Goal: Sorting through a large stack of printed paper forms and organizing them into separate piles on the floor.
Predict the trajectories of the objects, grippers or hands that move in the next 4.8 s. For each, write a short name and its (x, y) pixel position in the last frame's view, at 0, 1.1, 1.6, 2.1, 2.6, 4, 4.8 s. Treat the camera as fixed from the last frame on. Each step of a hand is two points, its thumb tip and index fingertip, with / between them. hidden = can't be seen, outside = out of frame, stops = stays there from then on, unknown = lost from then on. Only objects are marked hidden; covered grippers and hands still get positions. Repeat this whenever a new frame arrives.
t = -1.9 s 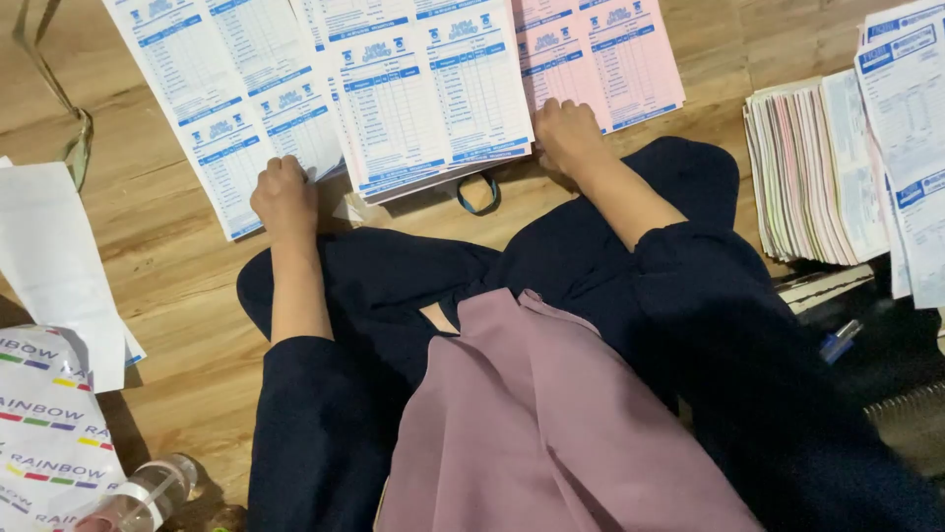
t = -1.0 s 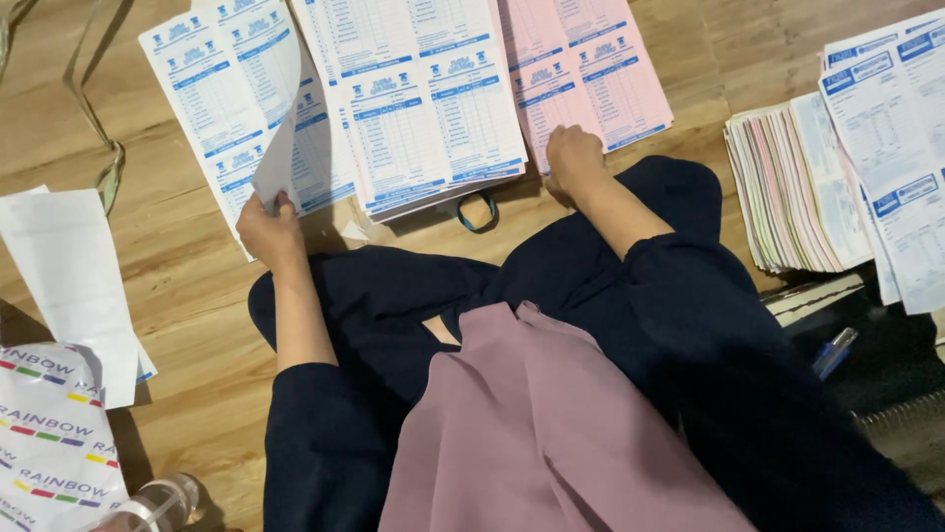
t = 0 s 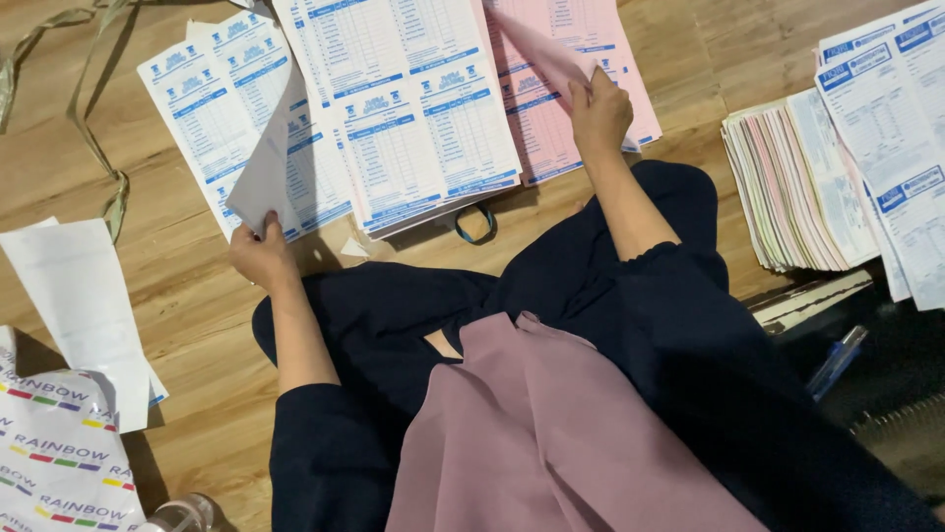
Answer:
white printed form sheet: (244, 133) (234, 135) (399, 81) (406, 106) (406, 106) (406, 106) hidden
pink printed form sheet: (561, 52) (400, 94) (475, 161) hidden hidden hidden hidden
white printed form sheet: (307, 170) (307, 170) (307, 170) (307, 170) (252, 137) (250, 143) (351, 69)
pink printed form sheet: (543, 126) (543, 126) (543, 126) (580, 89) (571, 81) (497, 69) (435, 140)
left hand: (267, 214)/(269, 225) (236, 213)/(222, 195) (452, 134)/(462, 115) (322, 177)/(305, 151) (338, 237)/(323, 210) (312, 225)/(314, 231) (359, 91)/(361, 69)
right hand: (576, 83)/(585, 80) (380, 208)/(383, 166) (528, 166)/(557, 100) (533, 168)/(535, 172) (549, 135)/(553, 134) (461, 69)/(433, 61) (452, 88)/(451, 75)

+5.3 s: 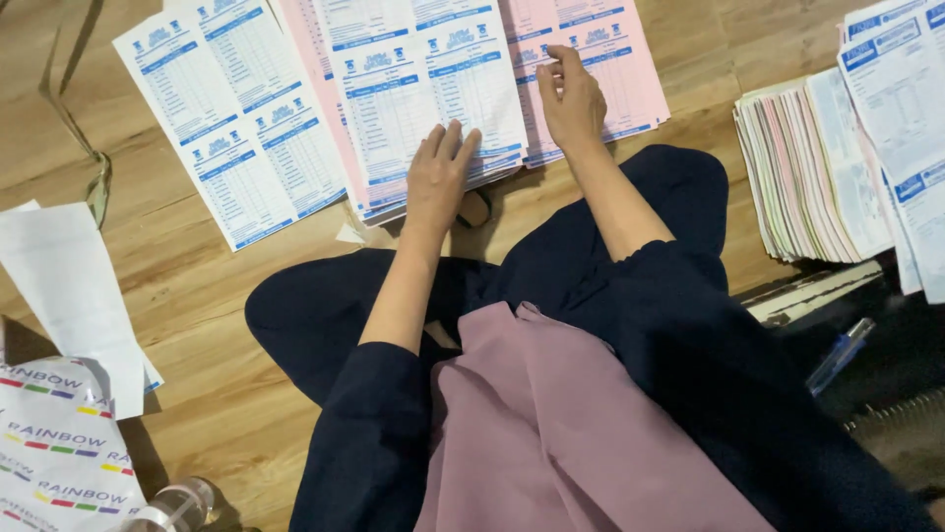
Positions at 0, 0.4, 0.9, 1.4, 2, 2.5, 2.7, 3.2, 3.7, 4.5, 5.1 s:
white printed form sheet: (229, 118) (229, 118) (229, 118) (222, 120) (225, 128) (229, 132) (230, 134) (234, 129) (228, 127) (414, 80) (416, 84)
pink printed form sheet: (605, 66) (605, 66) (605, 66) (581, 64) (581, 65) (581, 73) (581, 74) (569, 71) (531, 51) (321, 114) (321, 114)
pink printed form sheet: hidden hidden hidden hidden hidden hidden hidden hidden (582, 105) (582, 105) (581, 75)
left hand: (453, 156)/(472, 132) (421, 148)/(399, 111) (335, 220)/(303, 180) (310, 200)/(309, 190) (304, 206)/(301, 209) (300, 204)/(284, 216) (279, 206)/(284, 209) (271, 205)/(277, 218) (246, 207)/(257, 226) (448, 128)/(466, 106) (342, 209)/(312, 162)
right hand: (543, 68)/(547, 52) (545, 182)/(575, 102) (554, 147)/(553, 142) (547, 159)/(547, 146) (565, 120)/(562, 130) (544, 123)/(561, 130) (559, 105)/(572, 110) (579, 78)/(580, 85) (514, 26)/(490, 28) (550, 97)/(555, 59) (550, 133)/(550, 136)

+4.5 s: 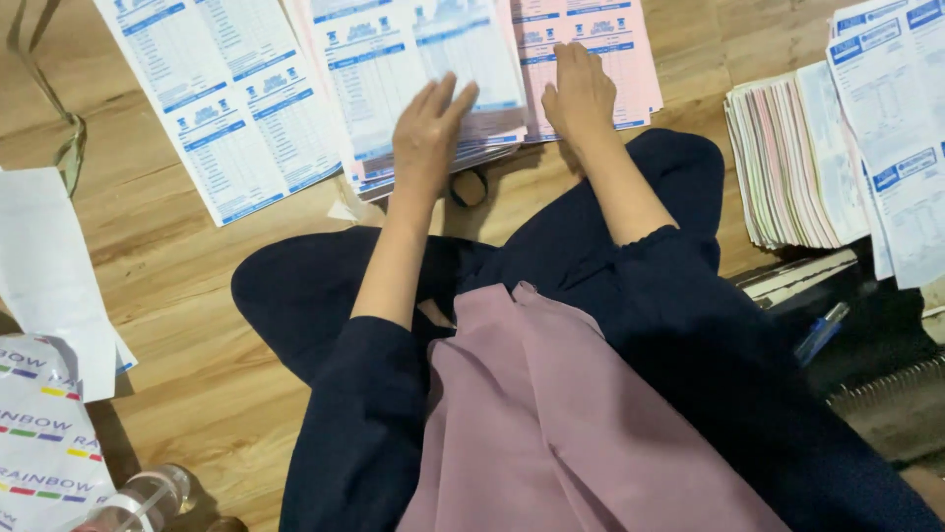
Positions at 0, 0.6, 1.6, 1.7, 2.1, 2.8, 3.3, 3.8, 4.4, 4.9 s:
white printed form sheet: (222, 92) (222, 92) (223, 109) (223, 109) (209, 95) (365, 71) (389, 74) stops
pink printed form sheet: (591, 52) (587, 62) (583, 71) (581, 66) (577, 51) (485, 57) (495, 61) stops
pink printed form sheet: hidden hidden hidden hidden (579, 67) (579, 67) (579, 67) (573, 61) (577, 68) (579, 37)
left hand: (450, 111)/(471, 89) (336, 193)/(307, 142) (316, 184)/(304, 193) (314, 180)/(299, 193) (255, 164)/(250, 191) (438, 73)/(444, 50) (333, 114)/(322, 80) (312, 176)/(317, 183) (324, 171)/(306, 189) (317, 175)/(319, 174)
right hand: (551, 86)/(557, 48) (546, 125)/(545, 128) (557, 109)/(570, 112) (569, 91)/(581, 102) (511, 12)/outside (453, 129)/(432, 92) (537, 136)/(532, 128) (542, 114)/(552, 124) (548, 98)/(572, 115) (605, 48)/(620, 29)

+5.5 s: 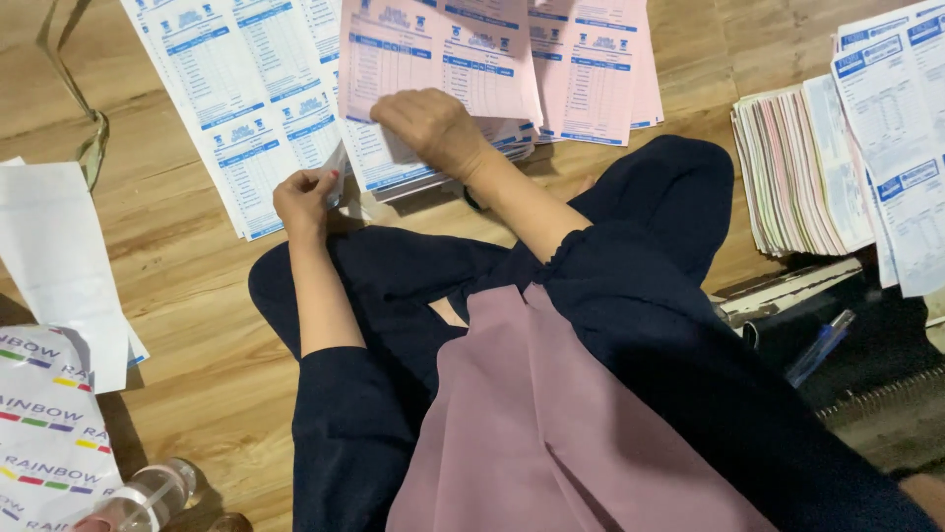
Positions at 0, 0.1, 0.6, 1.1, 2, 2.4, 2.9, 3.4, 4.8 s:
white printed form sheet: (248, 103) (248, 104) (253, 102) (226, 66) (422, 76) stops
pink printed form sheet: (436, 52) (444, 59) (519, 82) stops
white printed form sheet: hidden hidden hidden (348, 69) (348, 69) (278, 86) (270, 97) (267, 100) (268, 108)
pink printed form sheet: (588, 71) (588, 71) (588, 71) (588, 71) (588, 71) (587, 72) (581, 63) (599, 59) (608, 55)
left hand: (334, 174)/(332, 178) (336, 171)/(322, 180) (331, 171)/(321, 179) (212, 106)/(194, 103) (332, 141)/(305, 98) (351, 182)/(352, 183) (306, 163)/(301, 181) (299, 170)/(289, 181) (284, 166)/(286, 174)
right hand: (374, 121)/(375, 116) (388, 136)/(394, 137) (452, 202)/(470, 197) (481, 212)/(487, 192) (547, 127)/(562, 78) (547, 153)/(544, 109) (572, 102)/(582, 108) (589, 81)/(616, 95) (634, 44)/(647, 40)

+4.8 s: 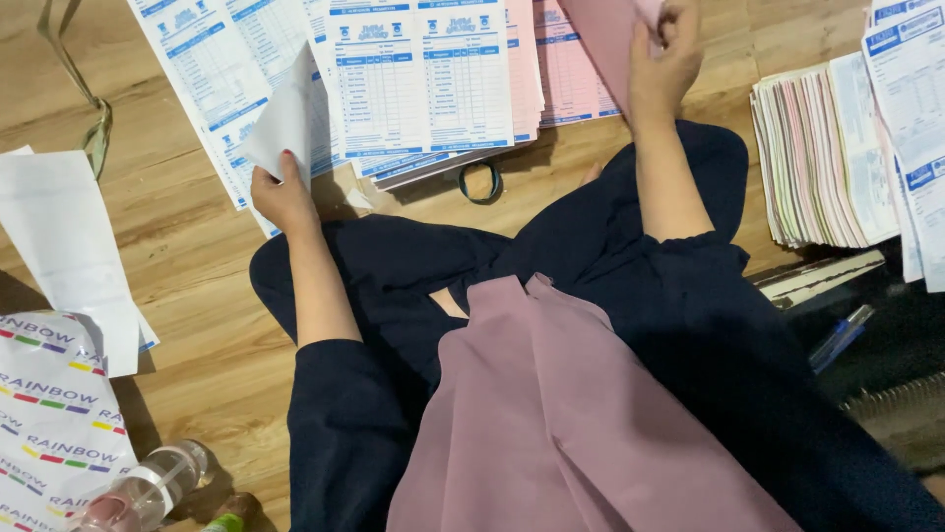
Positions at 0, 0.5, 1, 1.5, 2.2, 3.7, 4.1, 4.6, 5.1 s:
white printed form sheet: (254, 100) (247, 107) (247, 105) (223, 47) (435, 55) (418, 82) hidden hidden hidden
pink printed form sheet: (613, 37) (618, 30) (631, 49) (435, 44) (527, 50) hidden hidden hidden hidden
white printed form sheet: hidden hidden hidden (275, 83) (275, 83) (275, 83) (253, 95) (258, 88) (286, 61)
pink printed form sheet: hidden hidden hidden (626, 55) (626, 55) (533, 17) (428, 51) (422, 61) (427, 59)
left hand: (282, 156)/(284, 164) (310, 156)/(302, 159) (301, 155)/(303, 163) (237, 104)/(232, 86) (493, 101)/(475, 54) (344, 193)/(337, 154) (333, 164)/(327, 171) (314, 177)/(318, 175) (276, 146)/(260, 177)
right hand: (642, 24)/(656, 20) (665, 11)/(662, 3) outside/(708, 22) (406, 101)/(385, 85) (568, 114)/(597, 67) (465, 34)/(461, 27) (373, 148)/(373, 131) (523, 36)/(519, 25) (581, 30)/(565, 35)

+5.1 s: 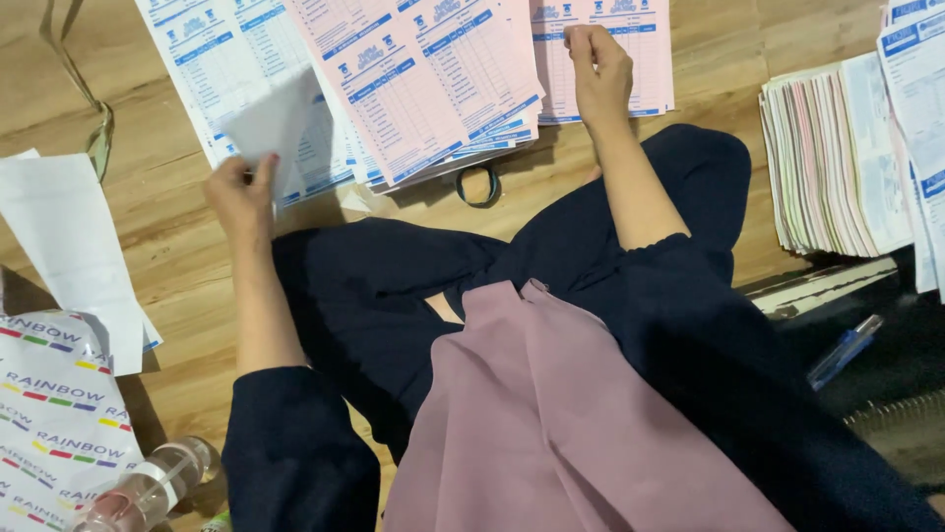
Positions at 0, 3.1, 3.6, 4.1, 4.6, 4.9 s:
white printed form sheet: (251, 96) outside outside outside (402, 35) (424, 56)
thick stack of white and pink forms: (431, 77) (412, 32) (400, 32) (405, 11) (406, 46) (427, 66)
left hand: (273, 154)/(257, 185) (368, 58)/(300, 47) (467, 158)/(461, 45) (449, 122)/(373, 33) (390, 142)/(341, 128) (478, 223)/(479, 183)
right hand: (578, 36)/(562, 41) outside unknown

